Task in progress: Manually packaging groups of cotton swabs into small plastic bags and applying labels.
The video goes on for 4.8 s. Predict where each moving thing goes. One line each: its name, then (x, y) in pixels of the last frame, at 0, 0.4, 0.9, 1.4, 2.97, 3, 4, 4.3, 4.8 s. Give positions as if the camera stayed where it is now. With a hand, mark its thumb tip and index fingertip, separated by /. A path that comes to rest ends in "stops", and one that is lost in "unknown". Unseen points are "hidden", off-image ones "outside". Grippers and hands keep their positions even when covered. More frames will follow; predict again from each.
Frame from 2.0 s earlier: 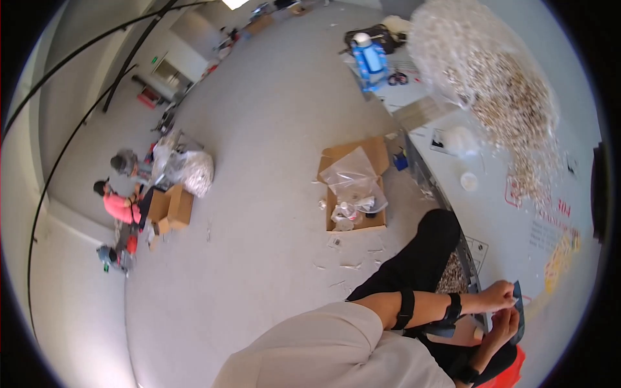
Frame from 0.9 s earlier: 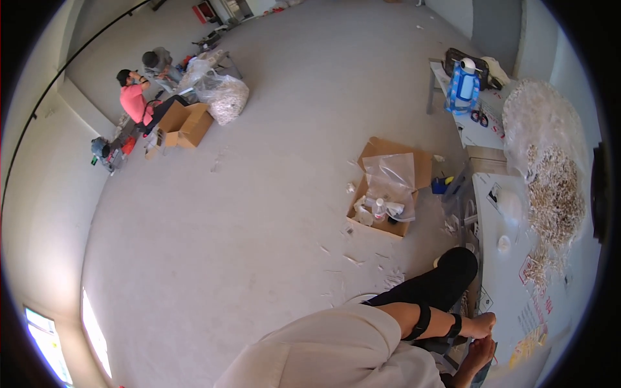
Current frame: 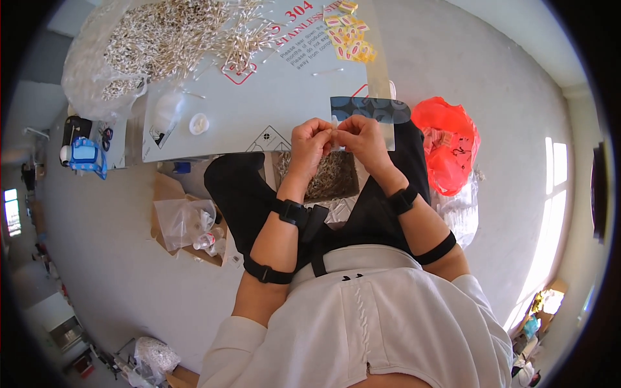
small clear plastic bag: (335, 131) (334, 129) (336, 127) (337, 122) (335, 125) (335, 125) (340, 130) (349, 131) (377, 136)
bunch of cotton swabs: hidden hidden hidden hidden hidden hidden (339, 130) (350, 132) (380, 136)
yellow paper label: hidden hidden hidden hidden hidden hidden hidden (363, 135) (391, 139)
left hand: (331, 128)/(334, 133) (333, 124)/(333, 131) (334, 122)/(335, 129) (337, 130)/(337, 128) (331, 131)/(327, 135) (329, 130)/(325, 134) (326, 126)/(326, 129) (334, 126)/(334, 131) (366, 123)/(363, 126)
right hand: (333, 134)/(337, 135) (340, 130)/(339, 133) (340, 126)/(338, 130) (335, 126)/(341, 133) (339, 125)/(339, 132) (338, 125)/(339, 132) (364, 113)/(356, 113) (371, 113)/(354, 118) (401, 115)/(388, 122)

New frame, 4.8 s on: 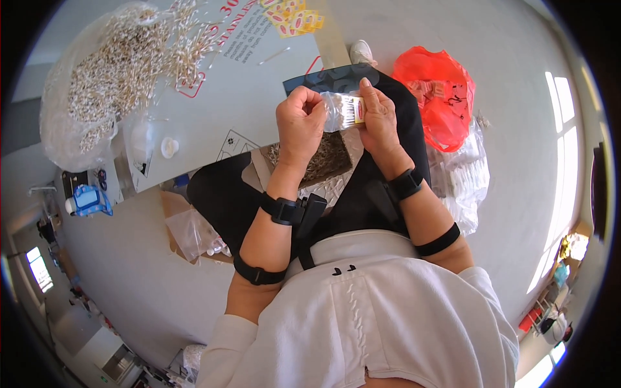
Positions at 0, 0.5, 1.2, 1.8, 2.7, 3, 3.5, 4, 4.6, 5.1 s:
small clear plastic bag: (343, 111) (373, 102) (391, 110) (402, 111) (405, 120) (402, 119) (404, 118) (396, 108) (385, 79) (383, 77)
bunch of cotton swabs: (345, 111) (374, 103) (391, 110) (401, 113) (407, 117) (403, 117) (404, 117) (396, 108) (388, 79) (387, 77)
yellow paper label: (359, 111) (386, 105) hidden hidden hidden hidden hidden hidden (395, 80) hidden
left hand: (324, 101)/(321, 105) (369, 85)/(367, 85) (394, 99)/(389, 95) (407, 112)/(406, 93) (416, 116)/(414, 96) (413, 119)/(412, 97) (412, 119)/(413, 96) (395, 102)/(391, 99) (372, 64)/(373, 60) (370, 62)/(373, 59)
right hand: (365, 80)/(353, 92) (386, 76)/(378, 91) (397, 83)/(380, 92) (399, 87)/(388, 98) (403, 84)/(393, 98) (408, 82)/(398, 96) (411, 82)/(399, 90) (421, 81)/(399, 95) (399, 48)/(397, 67) (394, 48)/(398, 68)

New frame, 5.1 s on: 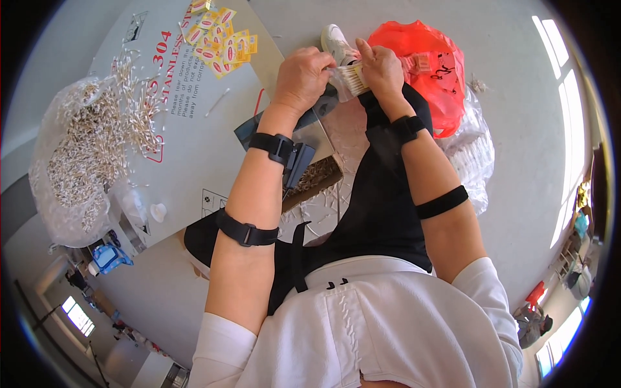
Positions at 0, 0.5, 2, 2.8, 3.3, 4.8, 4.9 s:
left hand: (329, 70)/(331, 64) (329, 71)/(330, 66) (320, 84)/(319, 67) (324, 76)/(328, 72) (324, 80)/(324, 74) (332, 90)/(331, 96) (332, 90)/(331, 97)

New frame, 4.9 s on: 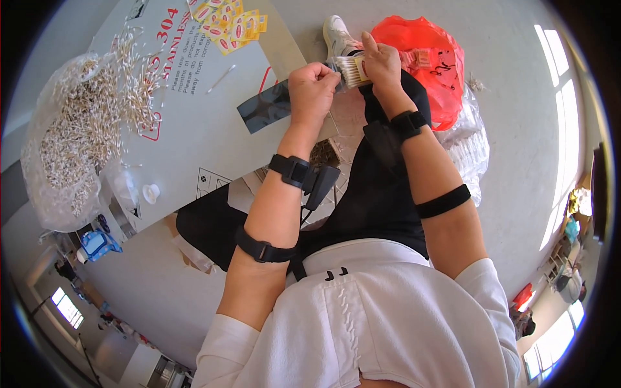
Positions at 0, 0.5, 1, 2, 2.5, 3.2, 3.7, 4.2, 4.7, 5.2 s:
small clear plastic bag: (349, 71) (354, 71) (361, 67) (361, 68) (356, 68) (352, 69) (363, 62) (251, 69) (207, 101) (196, 104)
bunch of cotton swabs: (352, 71) (356, 71) (364, 67) (365, 67) (359, 68) (354, 69) (363, 62) (249, 70) (204, 101) (191, 105)
yellow paper label: (361, 69) (366, 69) (372, 65) (374, 66) (366, 67) (362, 66) (372, 61) (250, 73) hidden hidden
left hand: (337, 73)/(336, 80) (337, 75)/(337, 81) (351, 84)/(348, 87) (359, 86)/(354, 78) (351, 78)/(351, 80) (337, 74)/(335, 79) (344, 70)/(344, 76) (242, 90)/(244, 93) (192, 102)/(188, 100) (183, 101)/(179, 104)
right hand: (362, 33)/(362, 54) (367, 31)/(370, 51) (377, 31)/(378, 51) (380, 32)/(383, 51) (370, 31)/(374, 52) (365, 29)/(370, 51) (374, 24)/(377, 46) (251, 73)/(254, 66) (213, 103)/(210, 91) (196, 92)/(203, 87)

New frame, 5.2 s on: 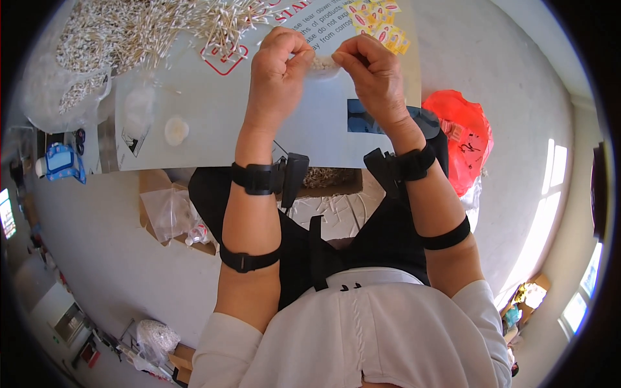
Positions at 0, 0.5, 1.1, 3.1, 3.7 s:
small clear plastic bag: (323, 66) (314, 55) (326, 52) (456, 118) (456, 116)
bunch of cotton swabs: (323, 64) (314, 54) (319, 55) (295, 67) (295, 67)
yellow paper label: hidden hidden (327, 51) (453, 117) (452, 115)
left hand: (310, 53)/(305, 52) (306, 38)/(306, 41) (276, 42)/(288, 41) (451, 106)/(448, 105) (441, 100)/(437, 98)
right hand: (334, 57)/(342, 57) (323, 44)/(333, 43) (354, 34)/(349, 39) (464, 126)/(457, 129) (451, 122)/(445, 124)

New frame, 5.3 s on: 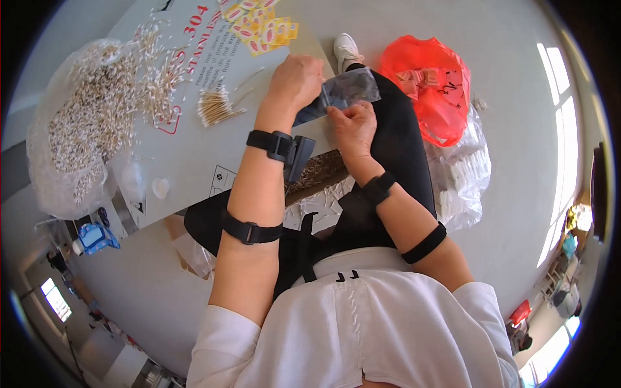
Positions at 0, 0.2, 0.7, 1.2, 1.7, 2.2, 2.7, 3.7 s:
bunch of cotton swabs: (216, 106) (216, 106) (225, 108) (245, 127) (252, 127) (251, 136) (253, 120) (251, 127)
left hand: (314, 76)/(312, 75) (264, 100)/(261, 97) (238, 129)/(230, 123) (243, 126)/(237, 121) (255, 137)/(245, 124) (237, 121)/(234, 116) (275, 133)/(243, 106) (244, 134)/(223, 123)
right hand: (327, 112)/(341, 121) (348, 121)/(359, 126) (258, 113)/(250, 97) (265, 127)/(264, 123) (274, 131)/(258, 111) (268, 131)/(261, 126) (272, 121)/(263, 102) (288, 133)/(285, 120)

